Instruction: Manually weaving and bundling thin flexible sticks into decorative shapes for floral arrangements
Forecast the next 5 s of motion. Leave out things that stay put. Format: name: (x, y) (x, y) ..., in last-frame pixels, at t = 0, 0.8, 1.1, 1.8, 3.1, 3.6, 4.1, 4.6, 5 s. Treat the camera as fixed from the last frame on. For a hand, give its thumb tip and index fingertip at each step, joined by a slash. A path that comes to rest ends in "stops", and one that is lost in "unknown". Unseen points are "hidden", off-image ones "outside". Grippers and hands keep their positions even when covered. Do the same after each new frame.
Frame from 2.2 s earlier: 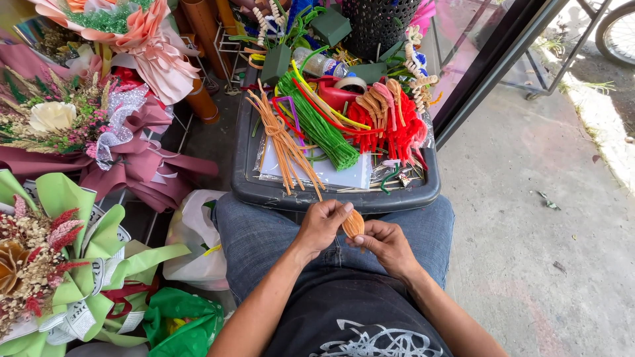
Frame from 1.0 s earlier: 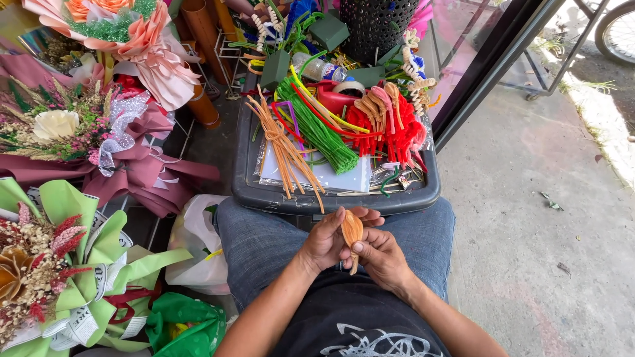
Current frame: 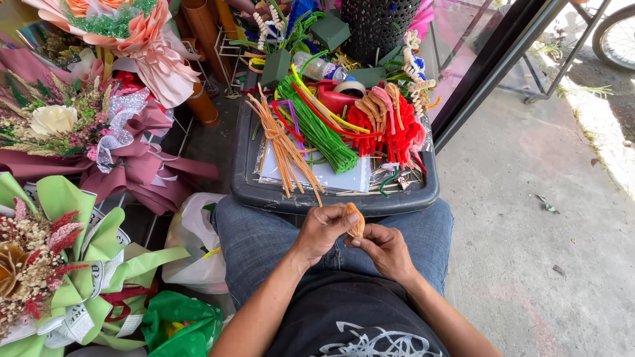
orange pipe-cleaner petal: (354, 222) (345, 213) (335, 208) (388, 104) hidden hidden hidden hidden hidden
pair of orange pipe cleaners: hidden hidden hidden hidden (291, 156) (297, 155) (307, 148) (325, 144) (339, 142)
left hand: (357, 216)/(356, 225) (355, 209)/(347, 216) (344, 203)/(337, 211) (327, 226)/(329, 223) (308, 185)/(309, 185) (304, 162)/(308, 158) (314, 151)/(311, 148) (345, 141)/(318, 131) (343, 151)/(335, 148)
right hand: (350, 240)/(349, 238) (349, 238)/(345, 247) (353, 233)/(349, 240) (397, 129)/(388, 137) (374, 220)/(373, 219) stops

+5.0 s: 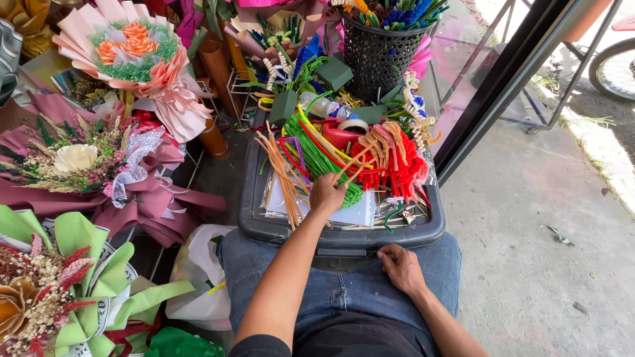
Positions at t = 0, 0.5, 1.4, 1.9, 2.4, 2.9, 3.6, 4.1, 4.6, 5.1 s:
pair of orange pipe cleaners: (343, 177) (339, 171) (343, 256) (353, 254) (357, 253) (362, 257) (345, 237) (379, 243) (378, 243) (375, 249)
left hand: (347, 184)/(339, 181) (347, 185)/(344, 187) (340, 272)/(339, 275) (348, 278)/(347, 279) (345, 283)/(344, 284) (349, 285)/(347, 294) (337, 244)/(344, 252) (366, 265)/(371, 278) (365, 273)/(365, 295) (364, 275)/(360, 297)
right hand: (380, 253)/(379, 255) (380, 254)/(379, 254) (381, 214)/(377, 218) (398, 212)/(398, 211) (418, 203)/(413, 201) (421, 200)/(420, 203) (419, 206)/(415, 217) (397, 215)/(390, 220) (401, 215)/(391, 211) (392, 220)/(388, 214)

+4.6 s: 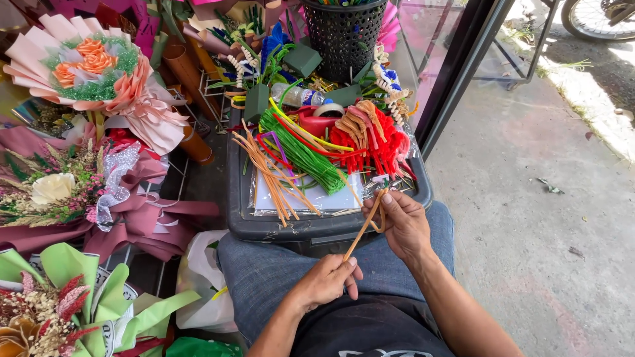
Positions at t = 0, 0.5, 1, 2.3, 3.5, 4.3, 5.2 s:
pair of orange pipe cleaners: (364, 228) (362, 234) (364, 242) (395, 212) (389, 203) (393, 205) (351, 219)
left hand: (357, 259)/(360, 280) (356, 261)/(355, 282) (373, 249)/(344, 209) (362, 250)/(369, 260) (383, 206)/(395, 203) (371, 226)/(375, 243) (339, 219)/(345, 227)
right hand: (384, 196)/(374, 194) (376, 202)/(371, 197) (375, 201)/(371, 201) (435, 161)/(436, 161) (400, 179)/(397, 179) (426, 164)/(423, 163) (360, 221)/(366, 239)

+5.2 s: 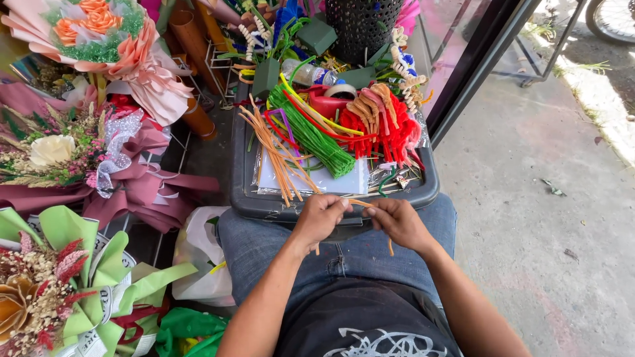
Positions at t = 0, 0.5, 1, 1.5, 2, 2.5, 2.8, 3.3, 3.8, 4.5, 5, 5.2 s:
pair of orange pipe cleaners: (357, 202) (359, 196) (359, 204) (361, 224) (366, 214) (361, 218) (360, 218) (350, 212) (352, 212) (350, 213) (332, 199) (329, 200)
left hand: (345, 202)/(350, 211) (348, 197)/(358, 203) (355, 198)/(358, 194) (356, 199)/(361, 196) (366, 235)/(365, 251) (366, 238)/(360, 253) (368, 237)/(365, 249) (357, 231)/(359, 240) (351, 232)/(353, 240) (357, 234)/(357, 245) (348, 221)/(350, 226) (345, 219)/(347, 227)
right hand: (367, 205)/(371, 224) (371, 199)/(360, 204) (361, 201)/(354, 219) (354, 208)/(356, 221) (367, 195)/(363, 206) (364, 198)/(357, 201) (363, 198)/(355, 199) (354, 224)/(353, 222) (361, 228)/(361, 227) (352, 226)/(352, 225) (345, 245)/(344, 214) (348, 231)/(345, 213)

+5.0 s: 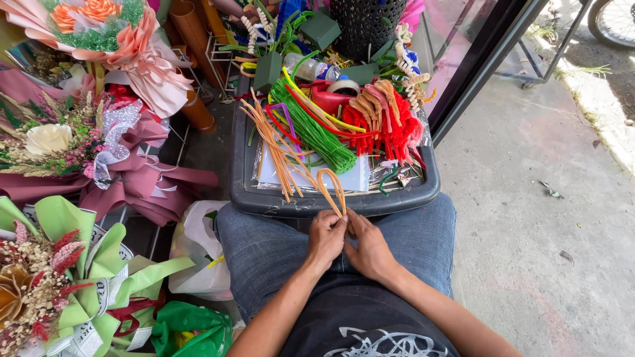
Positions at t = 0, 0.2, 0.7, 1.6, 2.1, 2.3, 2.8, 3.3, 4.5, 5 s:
pair of orange pipe cleaners: (332, 194) (330, 196) (338, 205) (348, 210) (351, 213) (350, 212) (353, 215) (368, 222) (366, 248) (350, 229)
left hand: (348, 217)/(349, 222) (345, 215)/(346, 223) (333, 203)/(333, 208) (324, 206)/(327, 206) (329, 209)/(328, 207) (329, 209)/(328, 208) (329, 214)/(334, 212) (338, 215)/(341, 213) (364, 247)/(349, 259) (332, 219)/(331, 240)
right hand: (344, 241)/(344, 210) (347, 227)/(345, 209) (363, 227)/(358, 219) (381, 219)/(376, 218) (387, 219)/(380, 218) (381, 219)/(379, 217) (367, 256)/(376, 191) (338, 222)/(336, 205) (363, 252)/(360, 256) (366, 235)/(369, 249)

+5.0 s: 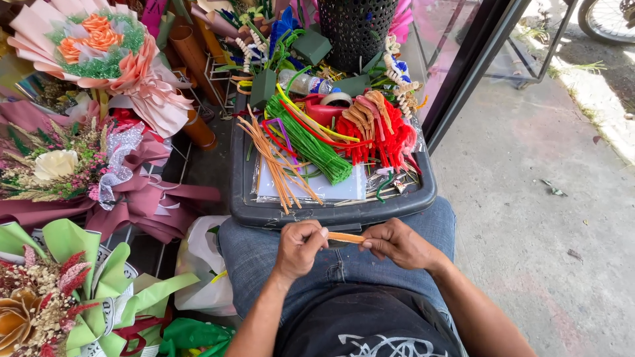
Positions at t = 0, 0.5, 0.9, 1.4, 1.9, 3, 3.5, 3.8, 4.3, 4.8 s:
pair of orange pipe cleaners: (345, 238) (334, 223) (277, 211) (341, 262) (341, 260) (346, 256) (349, 256) stops
left hand: (327, 229)/(328, 250) (326, 210)/(337, 215) (249, 192)/(262, 191) (356, 233)/(333, 253) (347, 230)/(356, 231) (341, 225)/(343, 228) (345, 224)/(349, 228) (342, 226)/(345, 226) (341, 224)/(342, 222) (350, 231)/(350, 225)
right hand: (361, 243)/(365, 257) (345, 235)/(341, 251) (351, 268)/(352, 282) (348, 229)/(344, 228) (355, 227)/(349, 226) (343, 234)/(345, 227) (345, 233)/(348, 226) (348, 234)/(352, 230) (349, 238)/(352, 231) (352, 227)/(347, 221)

